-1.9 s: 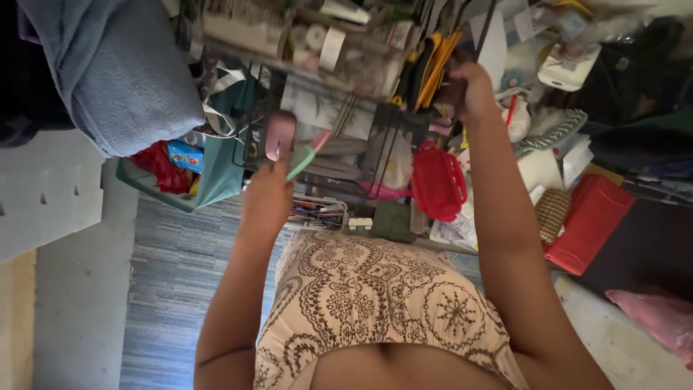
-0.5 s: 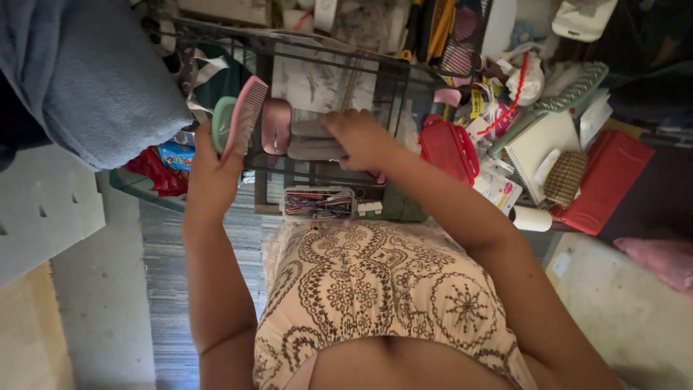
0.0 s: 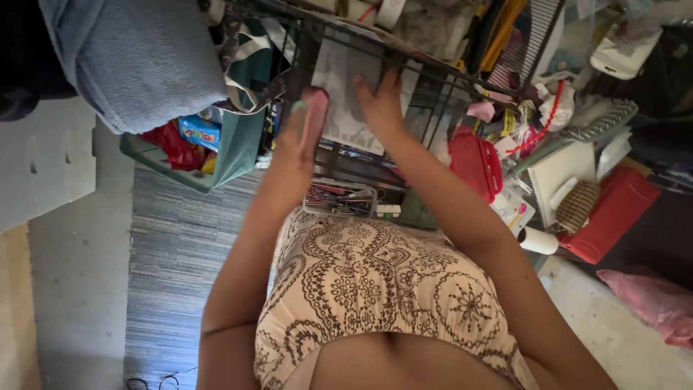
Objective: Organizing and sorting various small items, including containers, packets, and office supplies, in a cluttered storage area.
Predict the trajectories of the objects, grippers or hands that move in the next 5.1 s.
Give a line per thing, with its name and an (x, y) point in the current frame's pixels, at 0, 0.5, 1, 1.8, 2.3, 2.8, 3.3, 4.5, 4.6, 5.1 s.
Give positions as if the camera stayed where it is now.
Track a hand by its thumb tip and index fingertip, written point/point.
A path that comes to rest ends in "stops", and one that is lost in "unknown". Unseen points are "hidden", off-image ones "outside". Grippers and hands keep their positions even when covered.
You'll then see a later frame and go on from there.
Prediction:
pale pink and green combs: (309, 121) (332, 123) (366, 123) stops
grey fabric pouch: (365, 82) (374, 89) (383, 81) (379, 95) hidden hidden hidden hidden hidden hidden
small metallic pink case: (314, 97) (314, 97) (314, 97) (314, 97) (314, 97) (314, 97) (314, 97) (320, 101) (334, 114) (342, 110)
green vented hairbrush: (585, 128) (585, 128) (585, 128) (585, 128) (585, 128) (585, 128) (585, 128) (631, 139) (650, 151) (426, 126)
left hand: (306, 143)/(298, 101) (323, 161)/(317, 110) (367, 70)/(378, 51) (370, 89)/(364, 66) (386, 74)/(375, 72) (384, 94)/(383, 66) (386, 100)/(383, 81) (330, 130)/(339, 116) (318, 113)/(327, 102) (325, 115)/(316, 76)
right hand: (357, 79)/(386, 53) (395, 91)/(400, 69) (375, 108)/(403, 70) (379, 103)/(405, 76) (395, 148)/(401, 128) (399, 162)/(404, 145) (497, 160)/(502, 153) (608, 141)/(612, 136) (633, 157)/(648, 150) (418, 161)/(432, 115)

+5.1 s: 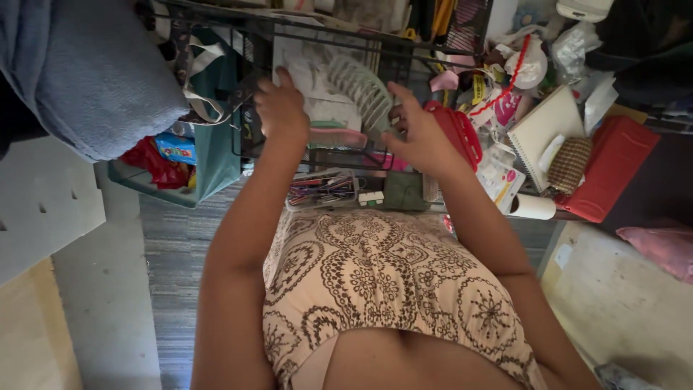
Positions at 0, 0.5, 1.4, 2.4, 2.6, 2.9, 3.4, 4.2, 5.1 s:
small metallic pink case: (287, 96) (288, 87) outside hidden hidden hidden hidden hidden hidden
green vented hairbrush: (363, 95) (316, 130) (305, 122) (325, 85) (305, 81) (315, 80) (355, 79) (309, 61) (309, 61)
hot pink comb: (388, 161) (388, 161) (388, 161) (388, 161) (388, 161) (388, 161) (388, 161) (399, 164) (400, 98)
red plastic container lid: (457, 134) (457, 134) (457, 134) (457, 134) (457, 134) (457, 134) (457, 134) (465, 135) (473, 100)
left hand: (293, 106)/(276, 68) (300, 96)/(288, 67) outside (313, 55)/(320, 37) (313, 126)/(303, 99) (309, 132)/(296, 103) (318, 113)/(322, 95) (384, 112)/(387, 98) (398, 139)/(397, 100)
right hand: (386, 137)/(392, 85) (332, 140)/(311, 110) (328, 143)/(323, 108) (329, 116)/(331, 101) (312, 113)/(315, 101) (322, 128)/(319, 112) (422, 110)/(421, 104) (418, 171)/(416, 166) (403, 141)/(407, 127)

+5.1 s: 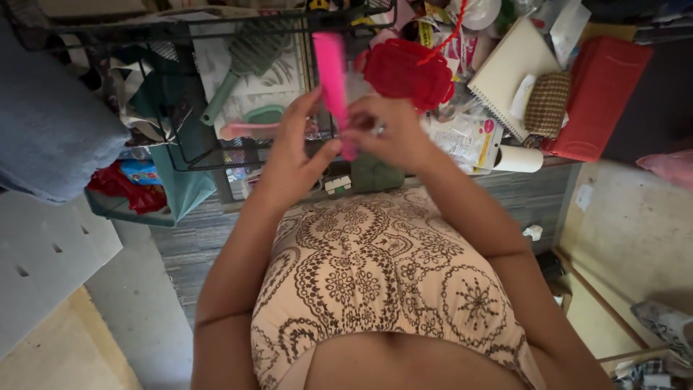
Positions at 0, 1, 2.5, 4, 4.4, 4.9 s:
hot pink comb: (335, 89) (279, 127) stops
red plastic container lid: (408, 74) (408, 74) (260, 206) (309, 179) stops
small clear plastic bag: (361, 91) (375, 114) (368, 147) stops
small white hairbrush: (400, 159) (400, 159) (386, 140) (281, 130) (264, 118) (264, 118)
red pipe cleaner: (455, 30) (455, 30) (455, 30) (455, 30) (455, 30) (435, 71)
left hand: (332, 137)/(319, 97) (368, 130)/(372, 113) (236, 212)/(230, 188) (266, 152)/(271, 116) (369, 137)/(378, 107) (349, 140)/(353, 118)
right hand: (348, 134)/(350, 118) (412, 132)/(389, 120) (395, 134)/(384, 124) (468, 132)/(469, 117) (440, 48)/(436, 36) (460, 15)/(462, 4)

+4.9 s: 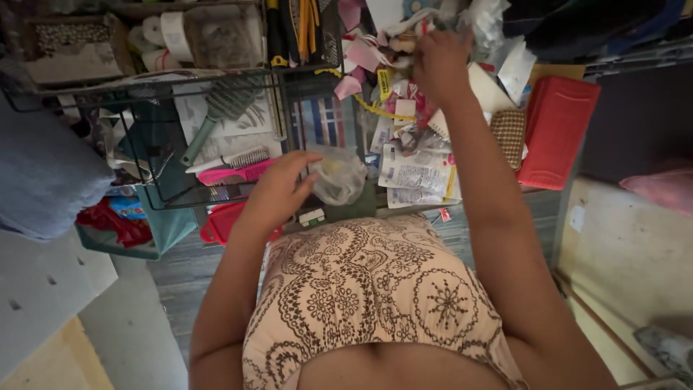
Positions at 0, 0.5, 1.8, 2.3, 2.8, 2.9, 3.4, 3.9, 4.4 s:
red pipe cleaner: (391, 115) (376, 149) (398, 150) stops
small clear bottle with yellow cap: hidden hidden hidden hidden hidden hidden hidden (474, 39) (437, 62)
blue-handled tool: hidden hidden (439, 46) (289, 79) (296, 62) (298, 58) (306, 39) stops
yellow pencil: hidden hidden hidden hidden hidden hidden (217, 3) outside outside
crumpled translucent plastic wrapper: (484, 22) (484, 22) (484, 22) (484, 22) (516, 15) (507, 11) (474, 13) (469, 3) (469, 3)
left hand: (317, 180)/(320, 160) (343, 170)/(350, 150) (345, 148)/(355, 123) (293, 60)/(287, 41) (294, 26)/(284, 16) (291, 22)/(276, 11) (288, 42)/(276, 7) (311, 86)/(309, 56) (391, 114)/(383, 54)
right hand: (419, 60)/(419, 51) (392, 111)/(394, 107) (418, 57)/(425, 44) (433, 70)/(441, 38) (442, 52)/(437, 37) (439, 59)/(436, 45) (434, 63)/(439, 51) (491, 51)/(474, 22) (466, 72)/(432, 51)

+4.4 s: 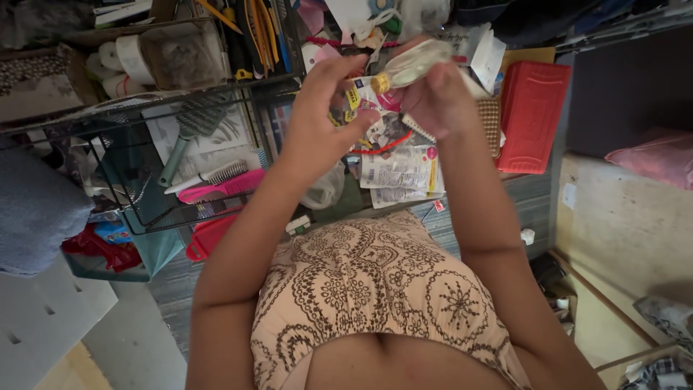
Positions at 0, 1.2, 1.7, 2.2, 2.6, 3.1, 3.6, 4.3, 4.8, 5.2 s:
red pipe cleaner: (384, 147) (384, 147) (384, 147) (384, 147) (384, 147) (372, 140) (436, 124) stops
small clear bottle with yellow cap: (414, 64) (314, 99) (309, 200) (346, 254) (301, 146) (305, 145) (313, 140) (321, 131) (302, 130) (277, 104)
crumpled white tissue: (337, 141) (337, 141) (337, 141) (337, 141) (316, 128) (369, 113) (348, 124) (344, 102) (337, 111) (354, 134)
left hand: (374, 116)/(361, 60) (321, 113)/(312, 92) (311, 198)/(320, 185) (353, 244)/(358, 226) (305, 160)/(296, 136) (311, 160)/(304, 135) (324, 162)/(325, 138) (329, 150)/(324, 114) (314, 140)/(306, 122) (267, 112)/(269, 90)
right hand: (441, 72)/(408, 54) (396, 113)/(392, 104) unknown

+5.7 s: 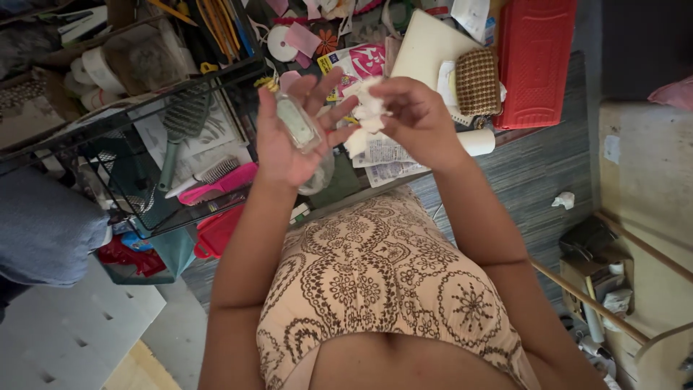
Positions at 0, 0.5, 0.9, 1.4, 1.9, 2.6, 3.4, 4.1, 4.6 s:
small clear plastic bag: (316, 175) (316, 175) (316, 175) (316, 175) (316, 175) (316, 175) (316, 175) (316, 175) (324, 140)
small clear bottle with yellow cap: (296, 119) (280, 104) (296, 123) (310, 127) (302, 130) (302, 99) (283, 110) (280, 141) (181, 161)
crumpled white tissue: (366, 108) (297, 120) (340, 95) (321, 127) (321, 138) (353, 86) hidden hidden hidden
left hand: (258, 90)/(308, 86) (256, 100)/(301, 62) (256, 88)/(317, 58) (298, 128)/(318, 69) (295, 115)/(317, 80) (290, 97)/(283, 76) (282, 102)/(294, 96) (248, 112)/(268, 100) (108, 173)/(136, 134)
right hand: (382, 123)/(376, 94) (310, 148)/(305, 126) (355, 103)/(347, 94) (316, 134)/(311, 142) (315, 148)/(307, 144) (353, 86)/(346, 81) (314, 105)/(302, 113) (317, 97)/(305, 115) (319, 163)/(325, 158)

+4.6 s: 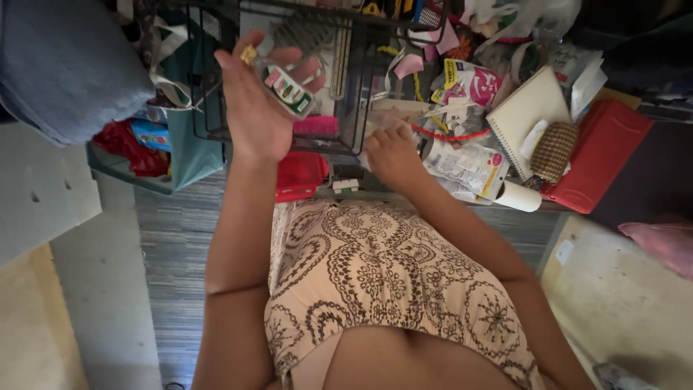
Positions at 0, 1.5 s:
small clear plastic bag: (381, 135) (427, 154)
small clear bottle with yellow cap: (286, 88) (360, 127)
left hand: (215, 60)/(258, 37) (331, 142)/(336, 113)
right hand: (367, 154)/(372, 152) (358, 140)/(370, 119)

